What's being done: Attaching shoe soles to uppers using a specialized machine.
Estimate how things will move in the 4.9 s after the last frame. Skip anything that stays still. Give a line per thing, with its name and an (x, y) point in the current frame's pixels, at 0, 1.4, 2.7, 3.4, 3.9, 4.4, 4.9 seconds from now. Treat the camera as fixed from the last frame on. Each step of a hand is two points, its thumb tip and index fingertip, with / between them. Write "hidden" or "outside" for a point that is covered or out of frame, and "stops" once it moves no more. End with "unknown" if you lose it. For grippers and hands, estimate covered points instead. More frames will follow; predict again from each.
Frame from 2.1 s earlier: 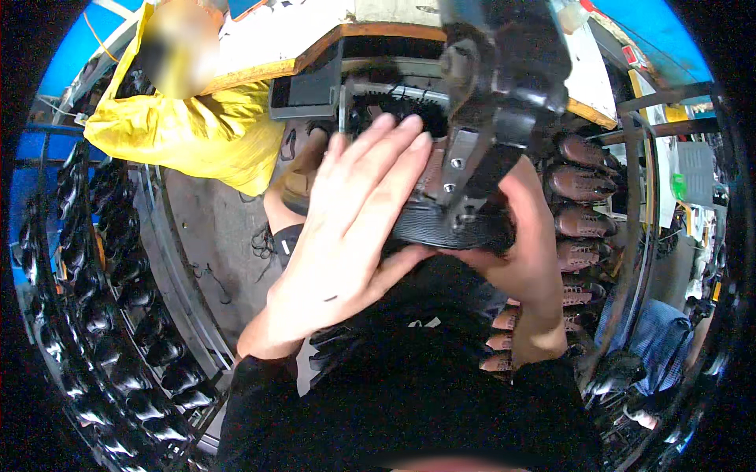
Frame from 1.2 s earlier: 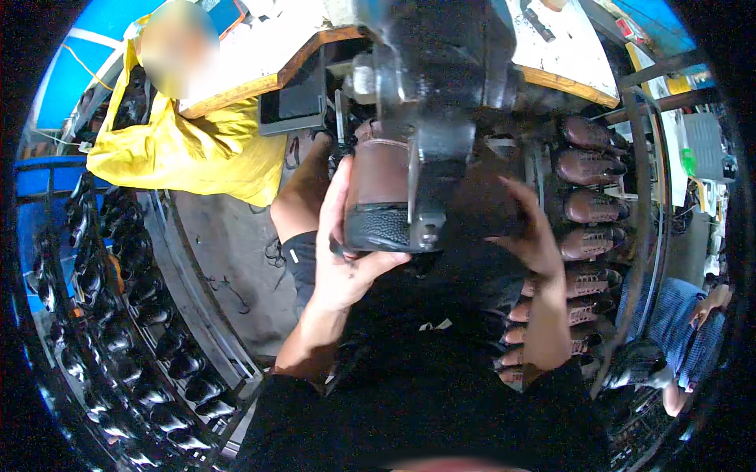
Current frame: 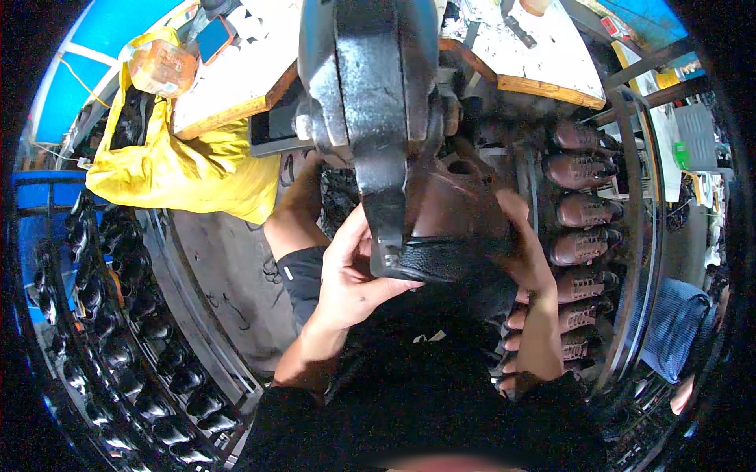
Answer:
brown leather shoe with black sole: (443, 218) (396, 225) (488, 314) (516, 380) hidden hidden hidden
brown leather shoe with black sole: (536, 269) (536, 269) (536, 269) (536, 269) (537, 244) (546, 224) (568, 214)
left hand: (416, 285)/(384, 199) (285, 276)/(292, 231) (452, 339)/(485, 326) (445, 317)/(464, 307) (415, 293)/(428, 277) (418, 265)/(410, 248) (408, 185)/(395, 199)
right hand: (496, 257)/(500, 202) (502, 251)/(491, 166) (562, 358)/(568, 330) (512, 396)/(513, 380) (522, 260)/(516, 253) (537, 278)/(527, 274) (559, 309)/(559, 294)

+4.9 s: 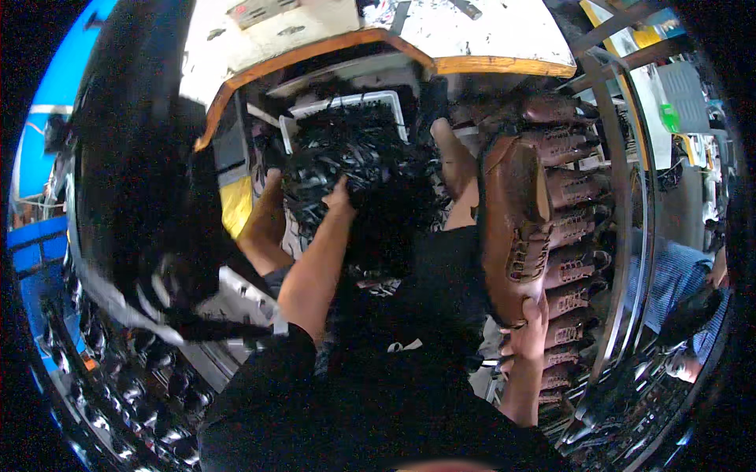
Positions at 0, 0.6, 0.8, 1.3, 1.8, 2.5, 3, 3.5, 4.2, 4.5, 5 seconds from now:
brown leather shoe with black sole: (515, 227) (474, 232) (412, 237) (349, 322) (401, 247) (269, 253) (256, 275) (278, 263) (319, 283) (354, 250) (394, 231)
left hand: (339, 179)/(331, 195) (291, 145)/(303, 151) (250, 188)/(265, 182) (291, 372)/(245, 299) (330, 378)/(228, 294) (191, 375)/(141, 308) (174, 378)/(125, 352) (280, 365)/(225, 329) (297, 368)/(237, 316) (292, 358)/(233, 311) (235, 350)/(219, 283)
right hand: (528, 299)/(527, 274) (493, 275)/(505, 248) (479, 254)/(489, 219) (489, 296)/(504, 213) (542, 205)/(537, 166) (355, 280)/(360, 173) (308, 327)/(286, 241) (293, 365)/(263, 285) (366, 283)/(339, 186) (432, 238)/(409, 137) (556, 172)/(569, 80)

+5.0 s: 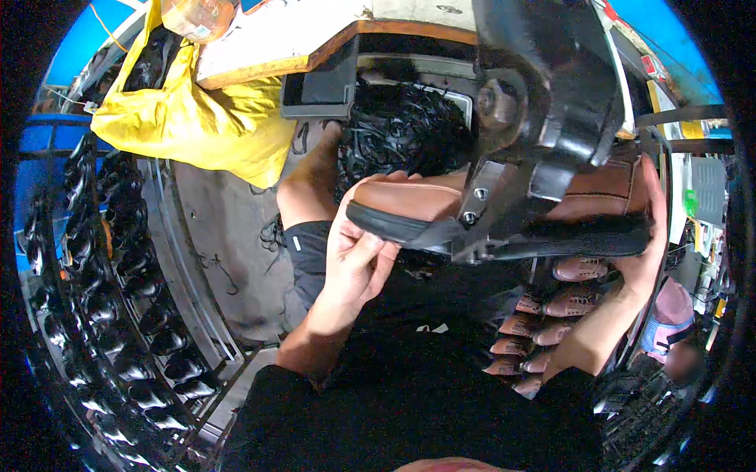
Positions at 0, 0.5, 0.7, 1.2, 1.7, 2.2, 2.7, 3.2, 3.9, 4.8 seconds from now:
brown leather shoe with black sole: (502, 212) (397, 200) (365, 200) (427, 208) (458, 225) (433, 214) (485, 218) (397, 202) (480, 229) (399, 204)
left hand: (381, 232)/(376, 177) (263, 238)/(266, 204) (249, 235)/(218, 199) (419, 256)/(431, 164) (436, 268)/(428, 184) (374, 234)/(333, 153) (360, 220)/(308, 149) (298, 230)/(235, 165) (353, 217)/(305, 144) (291, 227)/(244, 168)
right hand: (621, 204)/(641, 157) (498, 272)/(551, 165) (458, 267)/(503, 177) (452, 260)/(483, 173) (412, 273)/(469, 181) (494, 269)/(552, 183) (608, 252)/(608, 184) (504, 295)/(557, 171) (533, 305)/(595, 216) (438, 283)/(517, 167)

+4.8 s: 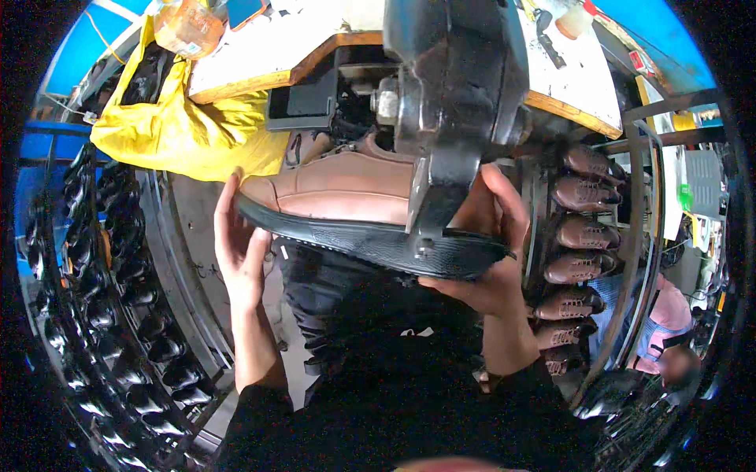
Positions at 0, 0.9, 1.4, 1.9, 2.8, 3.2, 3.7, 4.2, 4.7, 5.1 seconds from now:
brown leather shoe with black sole: (372, 206) (445, 226) (476, 225) (461, 256) (463, 315) (432, 252) (438, 220) (461, 208) (458, 225) (504, 222)
left hand: (273, 230)/(233, 175) (412, 284)/(382, 183) (412, 278)/(377, 207) (376, 319)/(353, 266) (316, 316)/(347, 279) (422, 281)/(408, 208) (420, 263)/(416, 202) (417, 262)/(403, 197) (409, 263)/(399, 202) (436, 273)/(438, 200)
right hand: (412, 284)/(486, 165) (438, 263)/(452, 204) (572, 265)/(576, 205) (594, 205)/(549, 141) (523, 245)/(498, 193) (417, 272)/(441, 219) (425, 254)/(449, 185) (470, 260)/(452, 187) (479, 252)/(516, 180) (496, 247)/(530, 199)

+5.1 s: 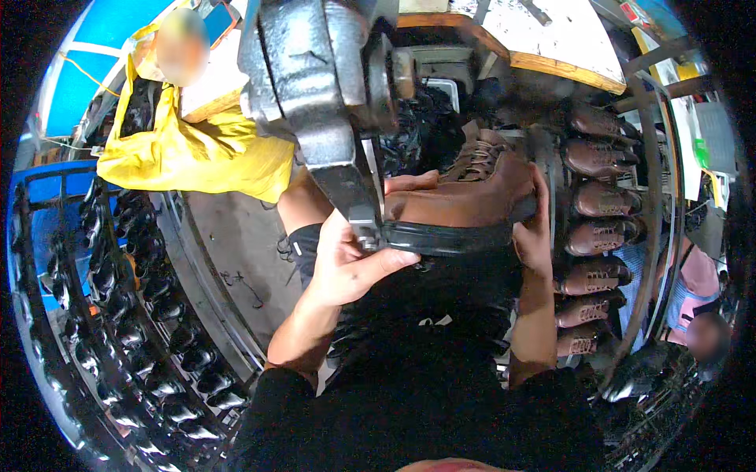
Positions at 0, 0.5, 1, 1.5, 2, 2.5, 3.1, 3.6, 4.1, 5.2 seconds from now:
brown leather shoe with black sole: (461, 198) (466, 190) (470, 173) (480, 190) (551, 239) stops
brown leather shoe with black sole: hidden hidden hidden hidden hidden (494, 245) (517, 265) (469, 278) (459, 213) (374, 185)
left hand: (424, 260)/(416, 182) (422, 254)/(424, 194) (406, 245)/(386, 168) (430, 246)/(438, 220) (452, 250)/(469, 228) (412, 258)/(418, 233) (471, 259)/(481, 226) (418, 203)/(437, 216) (404, 278)/(362, 194) (274, 242)/(237, 191)
right hand: (503, 224)/(536, 168) (517, 218)/(542, 159) (567, 219)/(587, 141) (515, 206)/(523, 179) (543, 250)/(536, 242) (505, 251)/(493, 247) (527, 310)/(539, 299) (496, 339)/(514, 334) (541, 260)/(558, 242) (512, 194)/(532, 152)

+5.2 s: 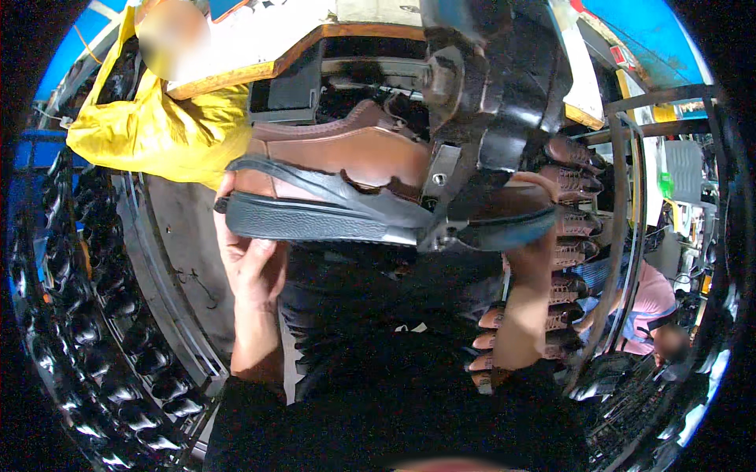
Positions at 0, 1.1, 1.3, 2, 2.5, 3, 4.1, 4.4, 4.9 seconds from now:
brown leather shoe with black sole: (378, 189) (405, 218) (408, 224) (473, 205) (371, 207) (414, 219) (471, 212) (484, 264) (488, 300)
left hand: (273, 237)/(231, 177) (408, 257)/(403, 196) (410, 264)/(401, 197) (363, 239)/(347, 183) (239, 228)/(243, 200) (394, 262)/(415, 161) (397, 263)/(377, 210) (433, 239)/(447, 207) (379, 248)/(387, 224)
right hand: (510, 210)/(527, 175) (414, 258)/(447, 175) (410, 256)/(424, 176) (545, 236)/(574, 161) (457, 261)/(498, 171) (429, 266)/(455, 182) (589, 226)/(554, 206) (530, 317)/(518, 313) (479, 311)/(477, 304)

